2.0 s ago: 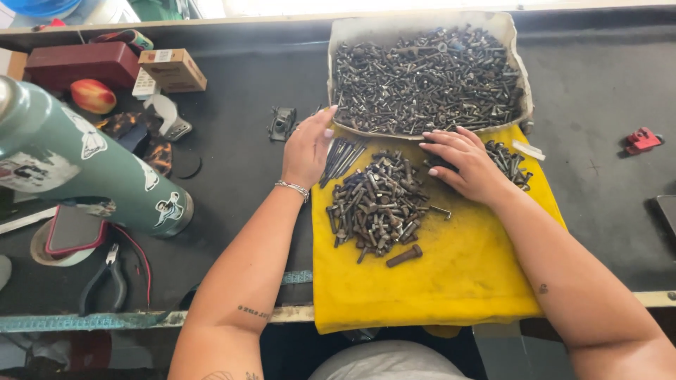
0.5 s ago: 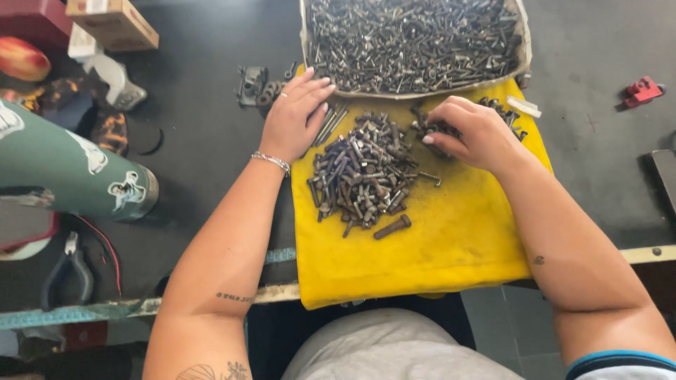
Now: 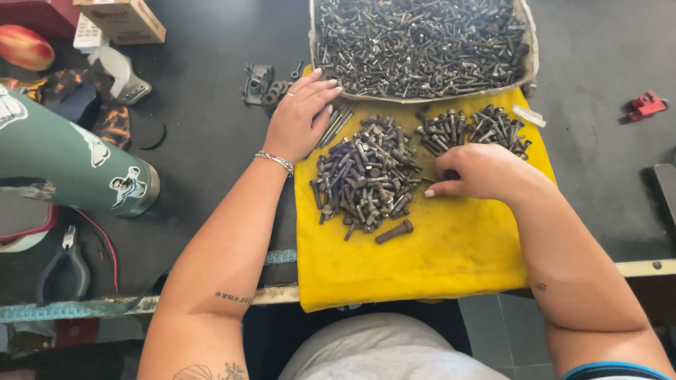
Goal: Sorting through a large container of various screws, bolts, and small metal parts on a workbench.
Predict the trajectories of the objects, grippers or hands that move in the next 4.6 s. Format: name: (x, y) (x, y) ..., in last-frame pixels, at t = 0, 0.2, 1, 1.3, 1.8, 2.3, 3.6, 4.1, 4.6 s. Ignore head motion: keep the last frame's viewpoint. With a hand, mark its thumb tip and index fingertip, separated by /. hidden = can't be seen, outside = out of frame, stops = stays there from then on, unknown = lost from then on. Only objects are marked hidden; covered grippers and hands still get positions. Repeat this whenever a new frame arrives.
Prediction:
short dark bolt: hidden hidden hidden hidden hidden hidden hidden (437, 29) (492, 42)
right hand: (428, 195)/(451, 184) (428, 187)/(435, 179) (423, 189)/(428, 169) (427, 152)/(432, 138) (465, 43)/(462, 28) (448, 46)/(457, 32) (455, 33)/(458, 18) (425, 30)/(436, 29) (480, 52)/(486, 41)

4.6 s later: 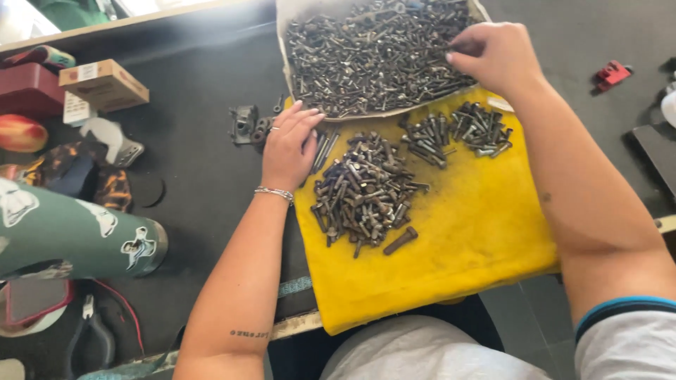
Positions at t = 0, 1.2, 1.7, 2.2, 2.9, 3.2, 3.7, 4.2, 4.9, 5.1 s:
short dark bolt: (458, 47) hidden (417, 117) (399, 145) hidden hidden hidden hidden hidden hidden
right hand: (449, 58)/(453, 47) (387, 68)/(385, 53) (417, 126)/(412, 109) (403, 150)/(398, 139) (403, 148)/(396, 140) (405, 145)/(399, 138) (405, 144)/(400, 139) stops

